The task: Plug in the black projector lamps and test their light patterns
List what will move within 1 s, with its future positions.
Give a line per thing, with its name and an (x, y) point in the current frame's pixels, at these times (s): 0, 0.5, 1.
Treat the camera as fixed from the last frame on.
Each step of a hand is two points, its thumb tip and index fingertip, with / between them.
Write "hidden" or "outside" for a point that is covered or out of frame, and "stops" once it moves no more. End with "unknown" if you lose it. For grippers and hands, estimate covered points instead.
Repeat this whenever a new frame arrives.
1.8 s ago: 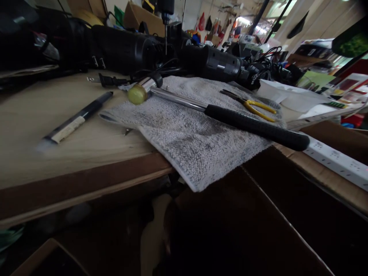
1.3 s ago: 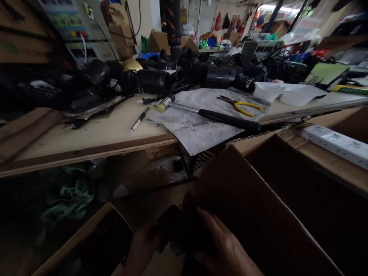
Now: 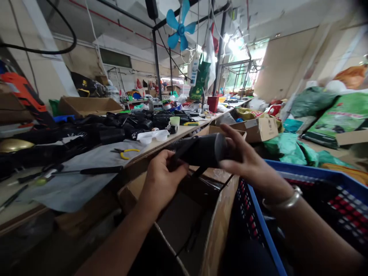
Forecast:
black projector lamp with cord: (201, 151) (201, 102) (172, 149)
left hand: (190, 164)/(180, 160) (187, 119)/(182, 121) (163, 163)/(163, 159)
right hand: (224, 162)/(222, 129) (221, 199)/(220, 205) (214, 151)/(216, 153)

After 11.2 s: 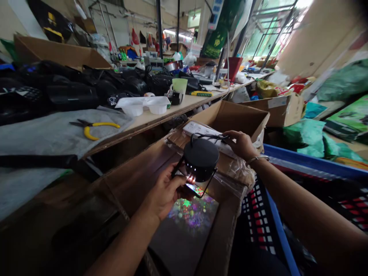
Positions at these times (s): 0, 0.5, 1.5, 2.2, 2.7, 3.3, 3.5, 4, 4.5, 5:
black projector lamp with cord: (200, 159) (197, 160) (202, 161) (204, 162) (204, 162) (204, 162) (204, 161) (203, 163) (199, 171) (267, 253)
left hand: (190, 178)/(188, 168) (181, 179)/(182, 167) (180, 181)/(182, 170) (180, 182)/(182, 169) (179, 182)/(182, 168) (180, 180)/(183, 168) (181, 179)/(182, 169) (182, 180)/(183, 168) (185, 181)/(179, 167) outside
right hand: (226, 140)/(222, 136) (226, 140)/(223, 136) (225, 140)/(222, 136) (225, 141)/(222, 136) (225, 141)/(222, 136) (225, 141)/(222, 136) (225, 141)/(222, 136) (223, 141)/(222, 138) (241, 152)/(240, 137) (277, 275)/(261, 219)

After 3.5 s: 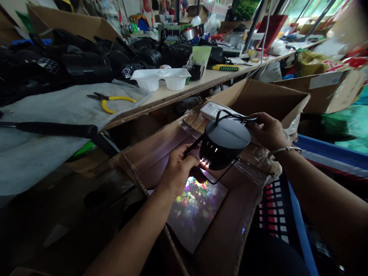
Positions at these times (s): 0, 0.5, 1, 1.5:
black projector lamp with cord: (224, 145) (223, 147) (220, 154) (303, 247)
left hand: (201, 160)/(203, 150) (202, 161)/(203, 149) (206, 163)/(198, 148) outside
right hand: (251, 124)/(248, 119) (248, 124)/(247, 120) (277, 135)/(278, 118) (307, 269)/(290, 210)

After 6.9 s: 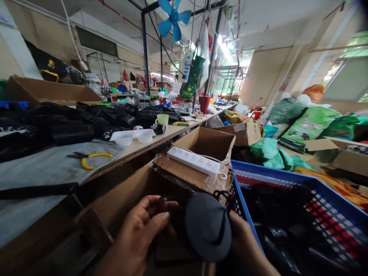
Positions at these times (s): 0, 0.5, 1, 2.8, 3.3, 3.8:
black projector lamp with cord: (202, 228) (178, 184) (178, 187) (186, 176) stops
left hand: (171, 210)/(165, 199) (162, 192)/(158, 187) (163, 192)/(159, 190) (164, 187)/(160, 183) stops
right hand: (219, 223)/(215, 219) (200, 154)/(199, 155) (201, 157)/(199, 157) (201, 161)/(200, 159) stops

